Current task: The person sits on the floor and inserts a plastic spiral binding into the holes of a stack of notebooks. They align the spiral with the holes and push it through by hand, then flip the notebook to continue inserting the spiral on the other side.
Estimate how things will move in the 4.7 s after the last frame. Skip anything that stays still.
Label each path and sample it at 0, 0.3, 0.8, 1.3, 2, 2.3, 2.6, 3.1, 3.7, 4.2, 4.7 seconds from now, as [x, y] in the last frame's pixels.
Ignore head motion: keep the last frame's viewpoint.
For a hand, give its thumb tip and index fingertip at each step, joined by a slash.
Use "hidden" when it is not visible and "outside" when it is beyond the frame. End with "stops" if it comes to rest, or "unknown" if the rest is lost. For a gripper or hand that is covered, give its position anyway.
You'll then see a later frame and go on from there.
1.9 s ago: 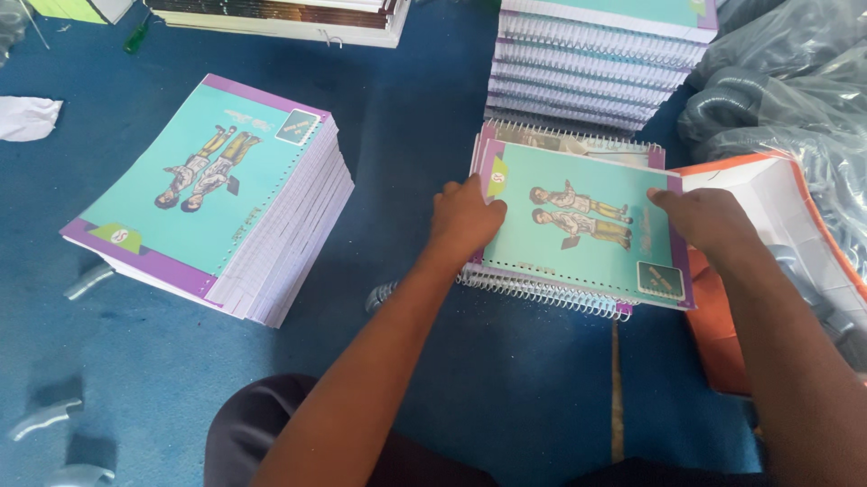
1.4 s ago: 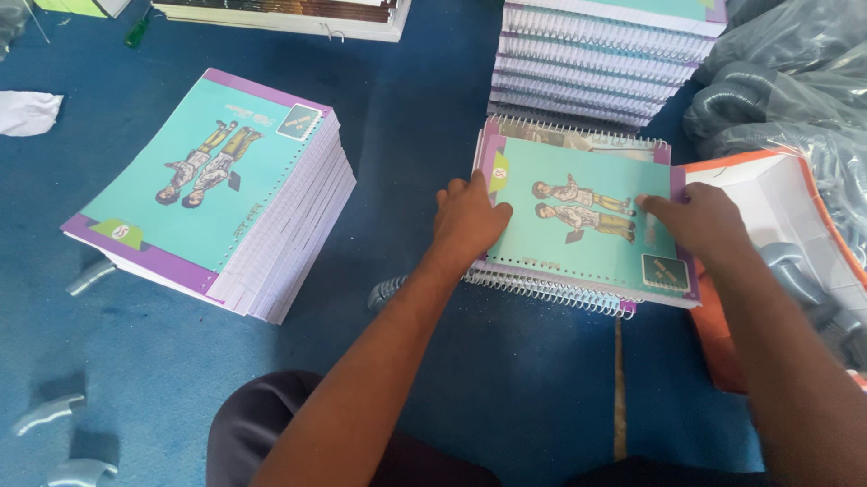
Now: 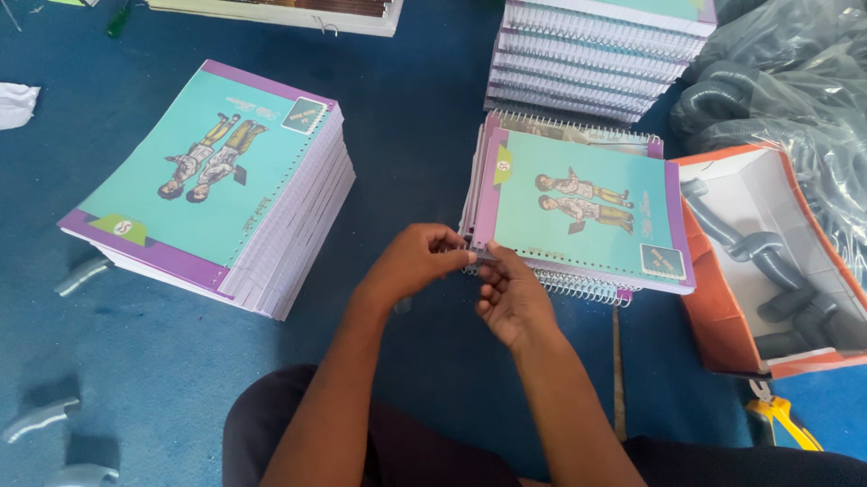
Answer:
clear plastic spiral coil: [417, 287] [416, 285] [434, 291] [438, 289] [437, 289] [437, 289] [438, 288] [435, 289] [427, 289] [414, 284] [414, 280]
left hand: [469, 259]/[462, 257] [474, 258]/[465, 254] [481, 232]/[481, 250] [478, 226]/[485, 247] [481, 228]/[486, 250] [478, 225]/[486, 246] [478, 224]/[487, 247] [479, 223]/[485, 246] [476, 224]/[472, 240] [474, 240]/[465, 248] [467, 241]/[466, 248]
right hand: [492, 243]/[491, 262] [492, 246]/[491, 259] [493, 246]/[479, 264] [490, 245]/[478, 264] [493, 245]/[475, 263] [494, 242]/[477, 265] [489, 242]/[478, 264] [497, 235]/[471, 262] [491, 237]/[482, 261] stops

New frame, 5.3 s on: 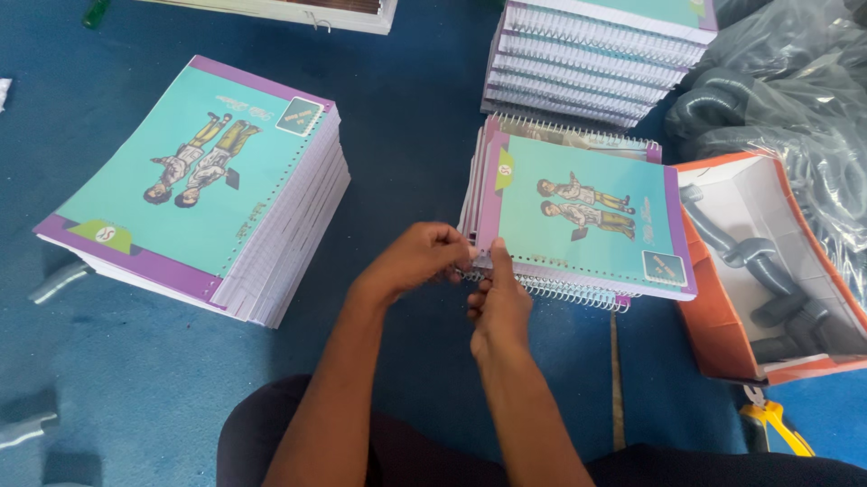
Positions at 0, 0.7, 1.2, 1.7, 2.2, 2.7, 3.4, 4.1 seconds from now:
clear plastic spiral coil: [417, 285] [418, 285] [416, 290] [452, 290] [457, 286] [457, 289] [451, 291] [434, 296]
left hand: [474, 251]/[469, 256] [474, 268]/[469, 255] [477, 271]/[474, 254] [491, 238]/[500, 256] [495, 241]/[502, 259] [494, 242]/[497, 261] [493, 244]/[497, 257] [491, 254]/[484, 249]
right hand: [500, 246]/[484, 273] [506, 245]/[486, 260] [496, 254]/[487, 265] [500, 254]/[487, 264] [506, 254]/[484, 266] [499, 262]/[493, 273] [504, 264]/[493, 270] [502, 249]/[492, 262]

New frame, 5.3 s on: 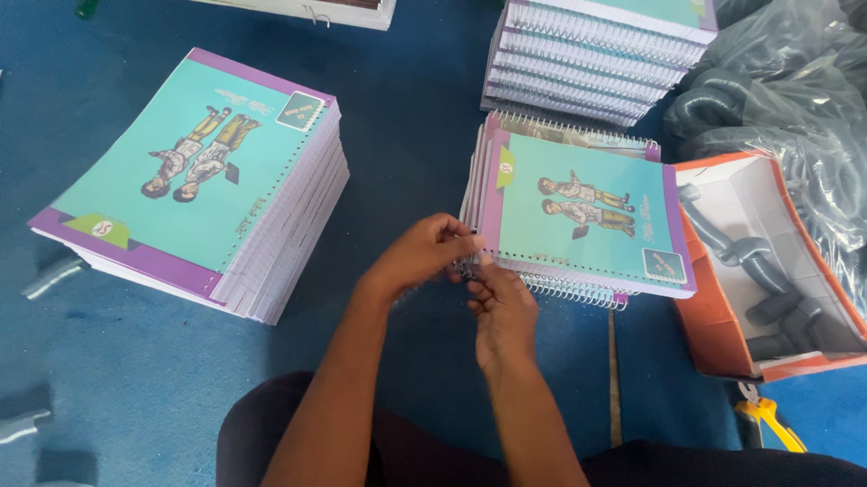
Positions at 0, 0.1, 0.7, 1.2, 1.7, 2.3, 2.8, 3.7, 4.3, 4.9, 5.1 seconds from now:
clear plastic spiral coil: [419, 287] [420, 284] [421, 282] [423, 285] [414, 290] [436, 291] [413, 295] [410, 294] [417, 286] [418, 286] [412, 292]
left hand: [476, 242]/[468, 243] [483, 271]/[475, 238] [478, 250]/[468, 256] [480, 268]/[470, 260] [481, 267]/[464, 271] [489, 240]/[484, 259] [485, 250]/[477, 253] [466, 251]/[462, 239] [468, 265]/[463, 243] [476, 257]/[464, 270] [478, 266]/[463, 272]
right hand: [487, 258]/[485, 265] [491, 259]/[487, 266] [509, 251]/[490, 265] [509, 251]/[498, 255] [506, 246]/[487, 270] [504, 246]/[492, 280] [490, 270]/[482, 271] [494, 263]/[484, 266] [496, 259]/[486, 263] [518, 255]/[499, 263] [514, 254]/[490, 271]

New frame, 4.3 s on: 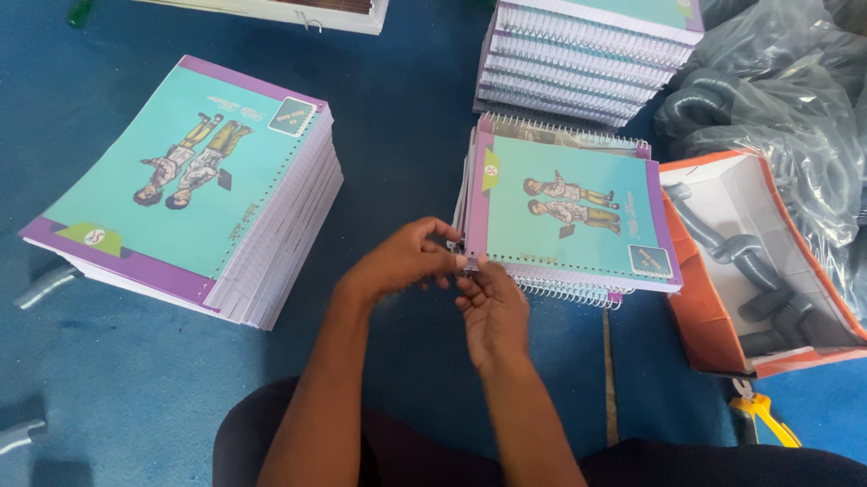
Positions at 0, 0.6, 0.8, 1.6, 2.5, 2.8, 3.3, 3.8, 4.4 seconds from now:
clear plastic spiral coil: [409, 285] [410, 285] [405, 291] [412, 288] [434, 284] [443, 289] [448, 296] [448, 298] [422, 300]
left hand: [459, 263]/[455, 242] [467, 255]/[456, 268] [469, 264]/[455, 271] [467, 281]/[458, 255] [483, 242]/[471, 260] [483, 240]/[482, 248] [478, 237]/[483, 246] [485, 242]/[486, 247] [478, 282]/[459, 241]
right hand: [486, 256]/[478, 261] [509, 252]/[491, 261] [505, 251]/[483, 269] [503, 252]/[487, 269] [503, 243]/[488, 270] [510, 256]/[490, 264] [507, 247]/[485, 279] [534, 257]/[517, 264] [526, 259]/[510, 267]

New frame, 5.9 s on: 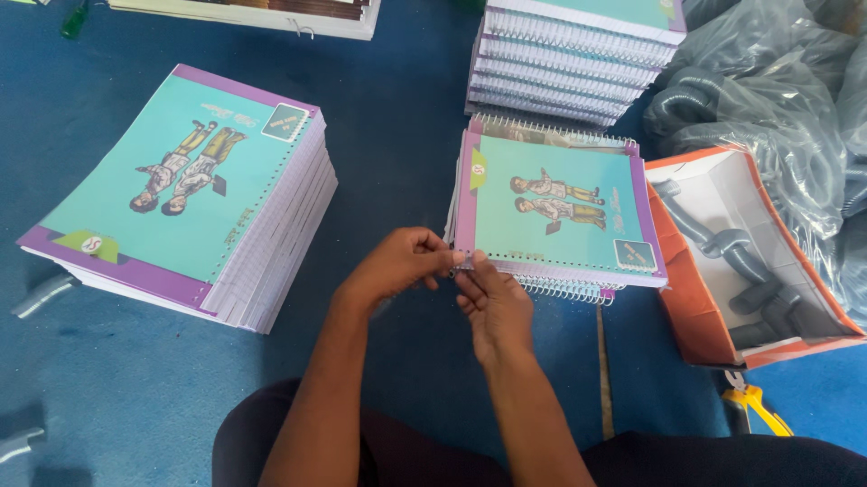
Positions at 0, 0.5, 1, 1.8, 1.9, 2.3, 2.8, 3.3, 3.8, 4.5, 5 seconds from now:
teal and purple punched notebook: [558, 208] [559, 207] [559, 207] [559, 208] [559, 208] [559, 209] [549, 217] [539, 225] [538, 227] [576, 132] [558, 155]
clear plastic spiral coil: [400, 288] [427, 277] [407, 282] [404, 285] [404, 286] [407, 289] [422, 286] [411, 291] [406, 297] [389, 247] [377, 211]
left hand: [460, 258]/[447, 261] [454, 237]/[445, 268] [449, 256]/[446, 264] [453, 255]/[445, 266] [450, 249]/[444, 269] [466, 263]/[447, 247] [457, 232]/[459, 240] [444, 238]/[449, 246] [446, 236]/[450, 240] [453, 172]/[456, 150] [452, 175]/[445, 148]
right hand: [480, 255]/[478, 264] [476, 262]/[476, 252] [482, 250]/[475, 266] [500, 259]/[478, 266] [497, 253]/[479, 268] [500, 248]/[480, 262] [508, 260]/[490, 268] [664, 272]/[622, 278] [622, 258]/[608, 271] [631, 202]/[635, 179] [626, 198]/[632, 166]

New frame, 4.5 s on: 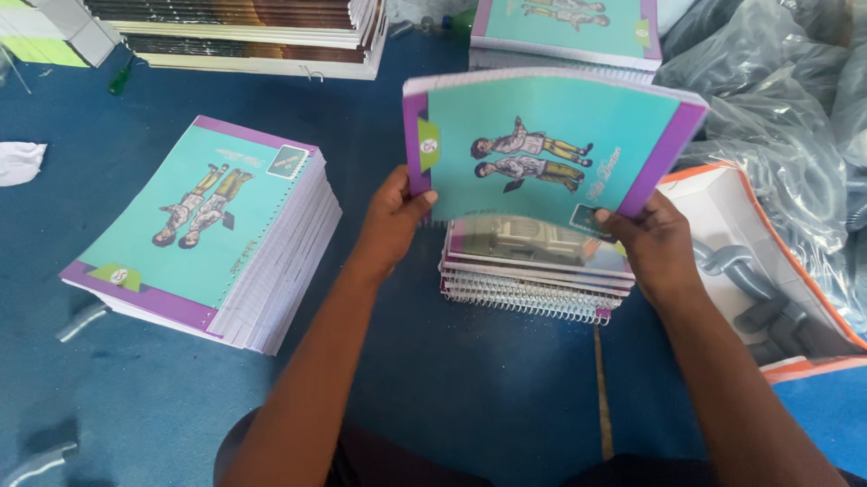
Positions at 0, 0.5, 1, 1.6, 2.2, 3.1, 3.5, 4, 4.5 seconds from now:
teal and purple punched notebook: [542, 156] [532, 177] [533, 174] [534, 181] [525, 221] stops
clear plastic spiral coil: [382, 266] [370, 233] [375, 228] [418, 257] [417, 291] [402, 304] [392, 310] [374, 320] [401, 302]
left hand: [434, 196]/[436, 177] [437, 199]/[430, 175] [443, 194]/[431, 176] [455, 189]/[457, 189] [457, 231]/[456, 237] [451, 255]/[422, 240] [427, 293]/[420, 286] [418, 273]/[418, 281] [422, 273]/[417, 270]
right hand: [599, 217]/[602, 195] [598, 214]/[603, 184] [586, 217]/[602, 189] [602, 207]/[601, 197] [592, 236]/[595, 234] [591, 238]/[611, 218] [592, 228]/[616, 212] [478, 288]/[466, 292] [458, 282]/[452, 287]

